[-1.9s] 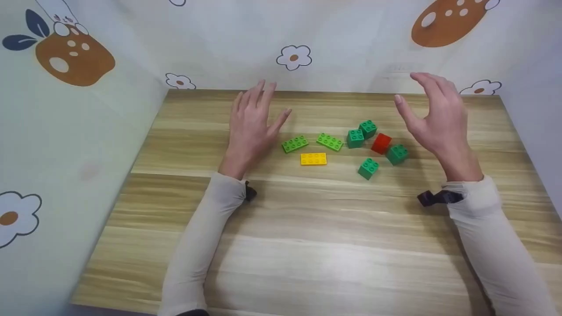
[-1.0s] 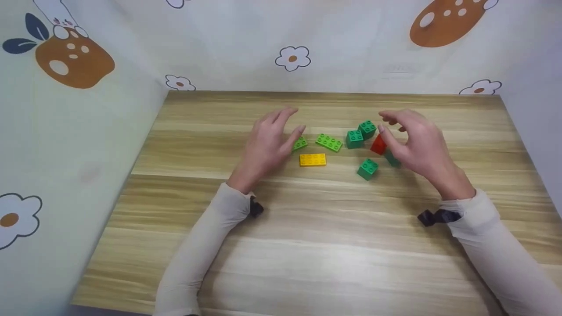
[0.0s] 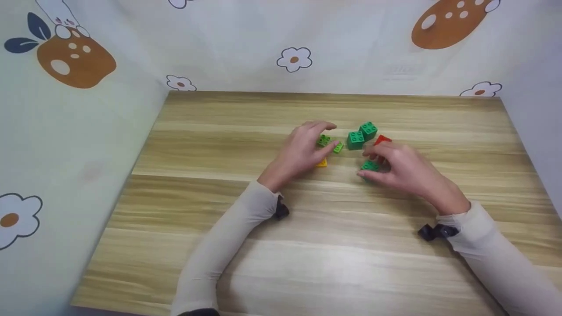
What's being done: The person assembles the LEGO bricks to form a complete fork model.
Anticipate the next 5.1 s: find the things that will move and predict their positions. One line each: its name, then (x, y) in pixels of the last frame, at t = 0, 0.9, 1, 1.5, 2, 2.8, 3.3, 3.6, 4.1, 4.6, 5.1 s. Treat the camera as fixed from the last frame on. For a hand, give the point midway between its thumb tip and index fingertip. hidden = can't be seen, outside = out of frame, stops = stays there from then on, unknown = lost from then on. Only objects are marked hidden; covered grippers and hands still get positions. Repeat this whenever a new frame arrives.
dark green square brick: (356, 140) (356, 139) (356, 139) (358, 141) (344, 152) (334, 171) (330, 168) (330, 168) (331, 171) stops
dark green square brick: (369, 168) (368, 169) (368, 169) (369, 171) (369, 169) (362, 157) (348, 154) (343, 155) (334, 159) stops
left hand: (333, 138) (354, 141) (354, 142) (355, 143) (342, 153) (330, 170) stops
right hand: (358, 169) (357, 175) (357, 175) (359, 176) (358, 174) (358, 162) (343, 158) (338, 160) (329, 163) stops

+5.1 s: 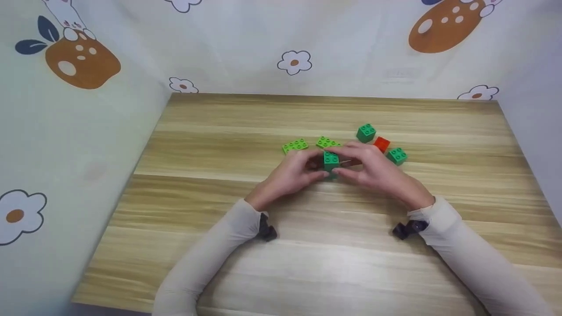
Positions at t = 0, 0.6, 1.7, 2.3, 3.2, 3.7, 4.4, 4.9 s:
left hand: (327, 168) (326, 168) (327, 169) (327, 169) (327, 170) (324, 169) (320, 165) (297, 151)

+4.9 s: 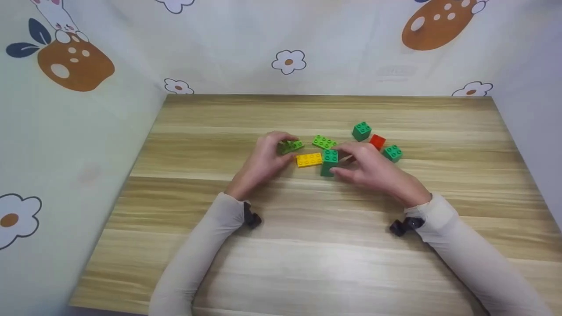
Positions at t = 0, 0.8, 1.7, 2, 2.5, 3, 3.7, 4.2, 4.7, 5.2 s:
dark green square brick: (328, 170) (330, 159) (333, 131) stops
dark green square brick: (330, 158) (333, 147) (335, 120) stops
left hand: (293, 150) (282, 151) (282, 151) (282, 152) (282, 151) (282, 151) (282, 152) (281, 151) (286, 149) (289, 156)
right hand: (326, 165) (329, 156) (333, 126) (332, 128) (334, 127) (333, 145) (327, 151) (328, 151) (332, 150) (333, 159)

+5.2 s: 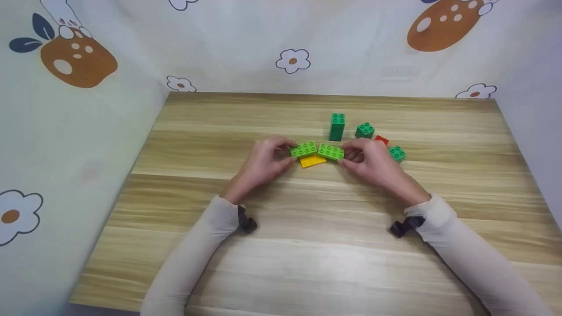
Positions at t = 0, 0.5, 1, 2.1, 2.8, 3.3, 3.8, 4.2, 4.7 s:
dark green square brick: (396, 154) (396, 154) (396, 154) (396, 154) (396, 154) (396, 154) (393, 155) (392, 155) (380, 162)
lime green flat brick: (304, 150) (304, 161) (309, 174) stops
lime green flat brick: (331, 152) (333, 161) (337, 171) stops
left hand: (291, 155) (293, 166) (298, 179) stops
right hand: (335, 159) (339, 166) (342, 175) (340, 175) (351, 159) (381, 148) (389, 159) (389, 161) (376, 166)

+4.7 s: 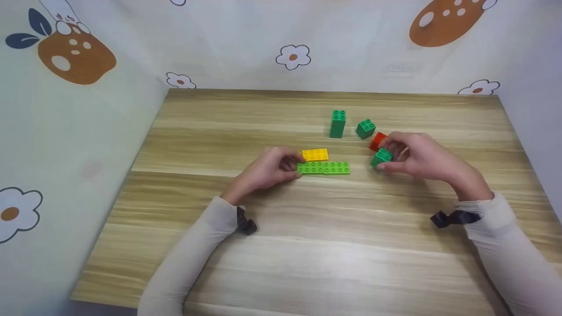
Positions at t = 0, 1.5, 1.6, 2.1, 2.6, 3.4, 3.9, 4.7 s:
dark green square brick: (381, 159) (346, 163) stops
right hand: (377, 164) (341, 166) (341, 166) (341, 167) (340, 168) (340, 167) (344, 159) (379, 144)

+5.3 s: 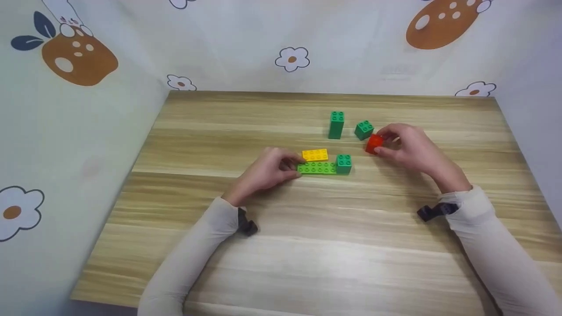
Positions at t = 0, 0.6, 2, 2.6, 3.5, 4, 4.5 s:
red square brick: (374, 144) (363, 141) (330, 151) (326, 162) stops
right hand: (374, 147) (362, 143) (329, 154) (324, 164) stops

